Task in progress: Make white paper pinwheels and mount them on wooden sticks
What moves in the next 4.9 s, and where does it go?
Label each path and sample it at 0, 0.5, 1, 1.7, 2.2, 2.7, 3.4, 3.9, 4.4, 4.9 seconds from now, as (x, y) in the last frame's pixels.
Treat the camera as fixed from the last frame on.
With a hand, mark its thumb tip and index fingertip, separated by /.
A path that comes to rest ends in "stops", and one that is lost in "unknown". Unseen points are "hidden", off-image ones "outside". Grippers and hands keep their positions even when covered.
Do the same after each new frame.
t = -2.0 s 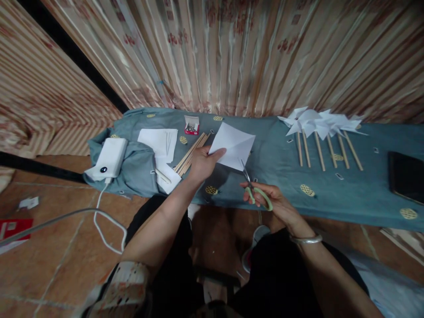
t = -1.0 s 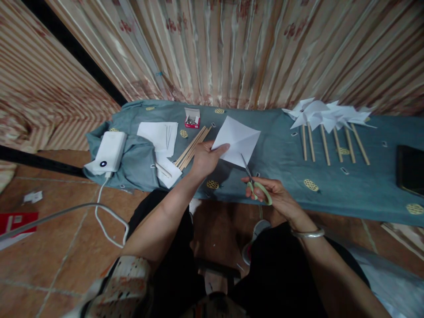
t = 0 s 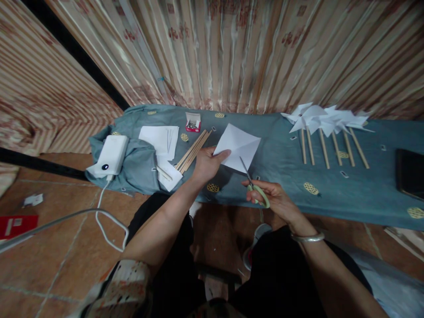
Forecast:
creased white paper square: (238, 148) (239, 150) (240, 152) (240, 153) (233, 146) (244, 174) (252, 154) (241, 150) (233, 140) (235, 141)
green-handled scissors: (251, 182) (251, 182) (251, 182) (251, 182) (253, 186) (287, 162) (276, 157) (269, 161) (248, 186) (248, 184)
left hand: (230, 151)/(225, 159) (232, 153)/(228, 160) (233, 155)/(229, 161) (233, 156)/(229, 163) (226, 150)/(224, 155) (236, 174)/(231, 177) (260, 171)/(254, 166) (246, 158)/(239, 155) (236, 149)/(231, 148) (239, 149)/(233, 148)
right hand: (248, 193)/(240, 186) (248, 193)/(240, 187) (248, 193)/(240, 187) (247, 194)/(242, 189) (254, 197)/(245, 193) (271, 174)/(273, 163) (259, 163)/(265, 157) (256, 167)/(255, 165) (244, 196)/(239, 192) (243, 194)/(240, 192)

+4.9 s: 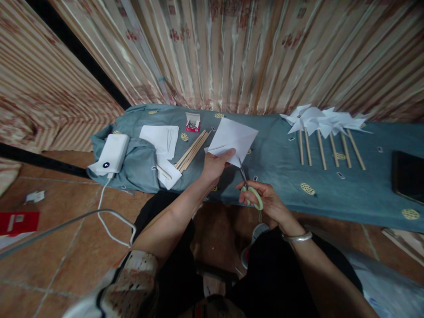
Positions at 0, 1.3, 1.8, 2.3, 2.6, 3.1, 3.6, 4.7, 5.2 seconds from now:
creased white paper square: (233, 141) (235, 143) (237, 146) (238, 147) (238, 147) (239, 149) (240, 150) (239, 150) (236, 148)
left hand: (237, 149)/(231, 148) (238, 151)/(232, 151) (237, 157)/(234, 155) (239, 158)/(235, 158) (239, 159)/(235, 159) (239, 160)/(236, 160) (240, 162)/(236, 162) (239, 162)/(236, 163) (237, 158)/(234, 157)

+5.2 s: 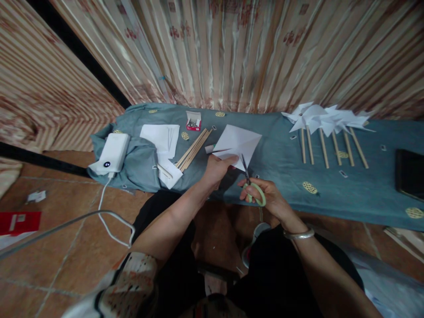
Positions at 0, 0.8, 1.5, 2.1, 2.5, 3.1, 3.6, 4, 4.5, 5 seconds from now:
creased white paper square: (237, 147) (247, 161) (230, 140) (222, 135) (233, 138) (233, 139) stops
green-handled scissors: (249, 181) (285, 159) (258, 148) (241, 181) (243, 178) stops
left hand: (239, 157)/(235, 156) (234, 171)/(236, 167) (231, 140)/(230, 139) (218, 135)/(216, 133) (228, 139)/(230, 137) (229, 139)/(230, 139) (229, 140)/(229, 139) (228, 140)/(228, 137) (226, 141)/(225, 138) (229, 142)/(229, 141)
right hand: (243, 187)/(239, 188) (268, 166)/(268, 158) (239, 151)/(246, 149) (235, 191)/(229, 185) (239, 188)/(231, 185) (239, 187)/(231, 186) (237, 188)/(231, 186) stops

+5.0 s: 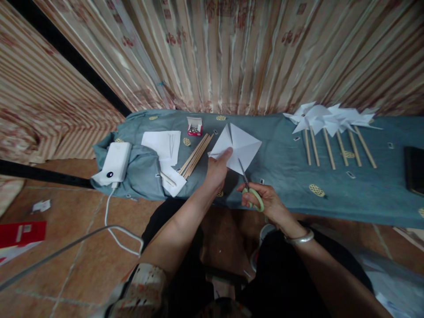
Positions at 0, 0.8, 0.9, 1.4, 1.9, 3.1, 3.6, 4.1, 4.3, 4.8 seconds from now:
creased white paper square: (236, 148) (237, 150) (239, 151) (239, 151) (238, 152) (234, 150) (234, 158) (250, 173) (248, 162) (234, 154)
green-handled scissors: (247, 184) (247, 184) (248, 184) (248, 184) (248, 184) (247, 188) (291, 174) (284, 165) (284, 159) (267, 165)
left hand: (232, 148)/(232, 146) (235, 149)/(234, 150) (236, 150)/(234, 152) (236, 151)/(234, 152) (236, 151)/(235, 153) (231, 150)/(229, 148) (233, 157)/(230, 152) (242, 170)/(244, 173) (250, 174)/(250, 174) (240, 164)/(234, 159)
right hand: (240, 195)/(238, 194) (240, 194)/(239, 193) (240, 194)/(238, 192) (239, 194)/(239, 192) (240, 192)/(239, 192) (241, 197)/(239, 197) (273, 181)/(272, 175) (259, 176)/(268, 170) (260, 167)/(269, 163) (249, 168)/(254, 167)

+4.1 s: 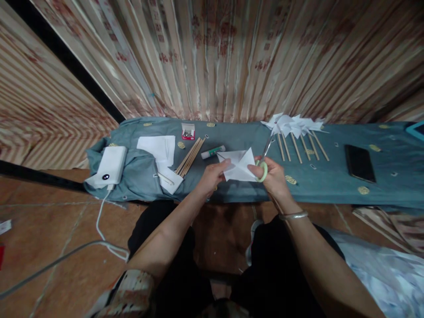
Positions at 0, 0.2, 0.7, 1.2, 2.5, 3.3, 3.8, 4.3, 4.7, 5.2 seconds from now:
creased white paper square: (238, 165) (237, 156) (225, 150) (217, 143) (221, 145) (223, 148) (224, 149) (225, 150) (225, 150) (218, 147)
green-handled scissors: (264, 157) (263, 152) (249, 156) (227, 182) (229, 178) (229, 178) (229, 177) (229, 176) (230, 176) (229, 181)
left hand: (233, 162)/(234, 166) (239, 163)/(239, 167) (231, 158)/(225, 155) (222, 150)/(217, 146) (226, 153)/(222, 152) (225, 159)/(223, 159) (226, 160)/(222, 161) (227, 162)/(223, 162) (227, 161)/(224, 161) (222, 155)/(219, 153)
right hand: (246, 167)/(252, 163) (246, 160)/(253, 157) (238, 160)/(241, 161) (225, 191)/(221, 191) (224, 190)/(225, 189) (224, 187)/(225, 187) (224, 186)/(224, 185) (224, 185)/(225, 186) (224, 185)/(226, 187) (223, 192)/(225, 192)

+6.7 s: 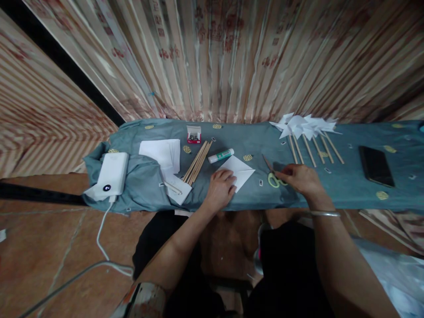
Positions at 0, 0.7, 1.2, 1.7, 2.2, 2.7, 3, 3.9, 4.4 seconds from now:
green and white glue stick: (221, 155) (221, 155) (221, 155) (221, 155) (223, 156) (233, 153) (250, 163) stops
white glue stick cap: (212, 159) (212, 159) (212, 159) (212, 159) (212, 160) (217, 160) (230, 171) (216, 168) (209, 167)
left hand: (235, 187)/(238, 182) (235, 188)/(237, 180) (231, 189)/(233, 179) (186, 175)/(190, 169) (212, 165)/(214, 155) (223, 161)/(222, 156) (239, 171)/(234, 167) (208, 174)/(215, 159) (240, 190)/(242, 180)
right hand: (275, 173)/(279, 175) (245, 170)/(246, 160) (258, 167)/(257, 160) (248, 165)/(247, 157) (242, 161)/(238, 155) (242, 157)/(240, 152) (245, 159)/(239, 163) (245, 164)/(245, 160) (240, 165)/(246, 167)

